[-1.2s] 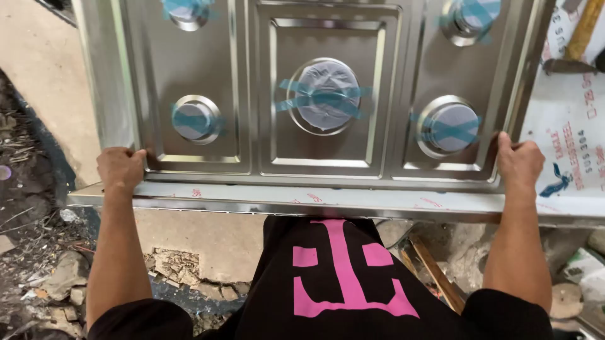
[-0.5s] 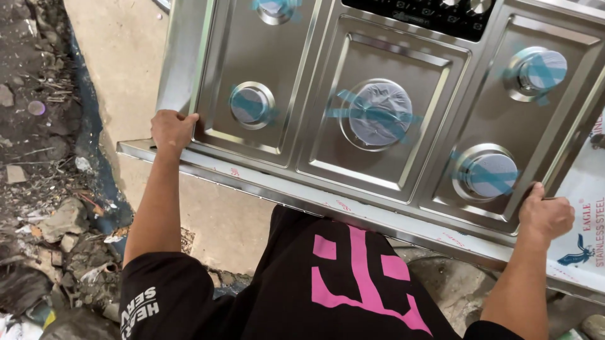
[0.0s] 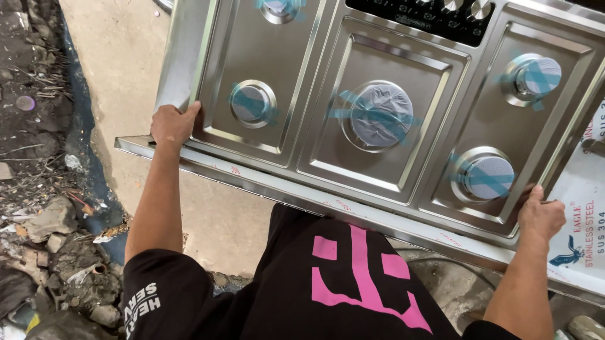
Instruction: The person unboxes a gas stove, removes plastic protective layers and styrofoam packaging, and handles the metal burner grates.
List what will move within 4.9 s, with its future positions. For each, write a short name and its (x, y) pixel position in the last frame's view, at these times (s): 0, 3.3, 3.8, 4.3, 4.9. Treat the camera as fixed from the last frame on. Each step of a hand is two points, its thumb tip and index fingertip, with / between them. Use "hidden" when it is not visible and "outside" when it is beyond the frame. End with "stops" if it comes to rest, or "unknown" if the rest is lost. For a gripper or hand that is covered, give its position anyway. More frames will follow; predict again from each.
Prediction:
stainless steel five-burner gas stove: (385, 99) hidden hidden (363, 95) (375, 92)

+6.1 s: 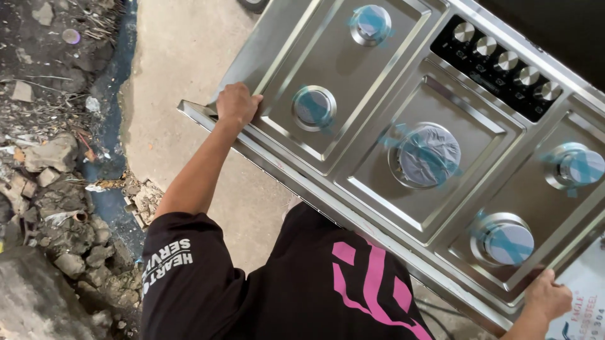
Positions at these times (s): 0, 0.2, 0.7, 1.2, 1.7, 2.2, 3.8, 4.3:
left hand: (263, 98)/(246, 99) (261, 97)/(243, 97) (259, 97)/(243, 99) (256, 95)/(238, 98) (259, 90)/(246, 91) (254, 89)/(239, 91) (298, 55)/(282, 58) (295, 52)/(280, 56)
right hand: (549, 277)/(546, 286) (547, 270)/(545, 287) (545, 272)/(547, 287) (540, 272)/(541, 288) (536, 268)/(538, 280) (538, 267)/(538, 281) (559, 278)/(557, 282) (554, 275)/(553, 281)

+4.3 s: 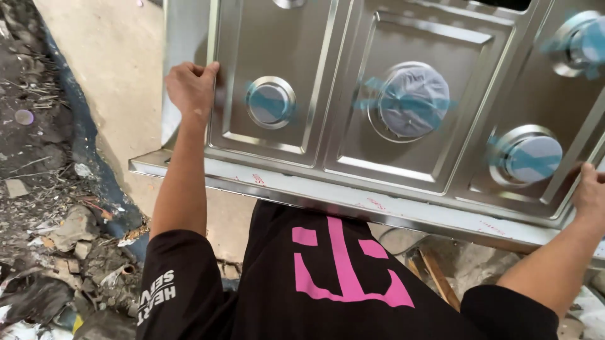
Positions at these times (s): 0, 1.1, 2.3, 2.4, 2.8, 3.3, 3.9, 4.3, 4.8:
stainless steel five-burner gas stove: (408, 87) (320, 19) stops
left hand: (215, 63)/(203, 74) (101, 123)/(100, 130) outside outside outside outside outside outside outside
right hand: (586, 169)/(587, 174) (203, 7)/outside (189, 93)/(204, 133) (190, 88)/(204, 133) (188, 90)/(208, 137) (184, 97)/(207, 138) outside outside outside

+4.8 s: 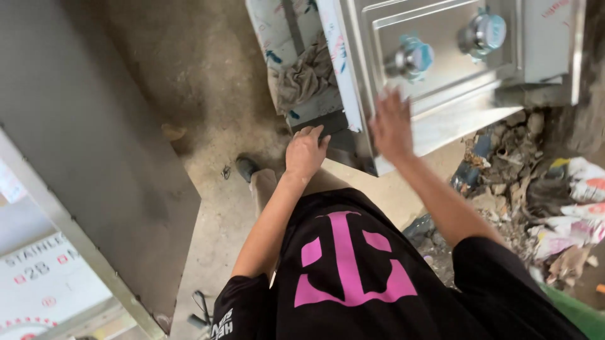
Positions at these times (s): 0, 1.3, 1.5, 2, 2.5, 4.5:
left hand: (327, 138)/(320, 126) (392, 95)/(365, 76) (400, 97)/(377, 77) (385, 120)/(367, 105) (382, 138)/(372, 123) outside
right hand: (372, 118)/(377, 93) (510, 78)/(526, 64) (503, 79)/(519, 65) (505, 73)/(514, 64) (506, 76)/(516, 67) (370, 27)/(356, 55)

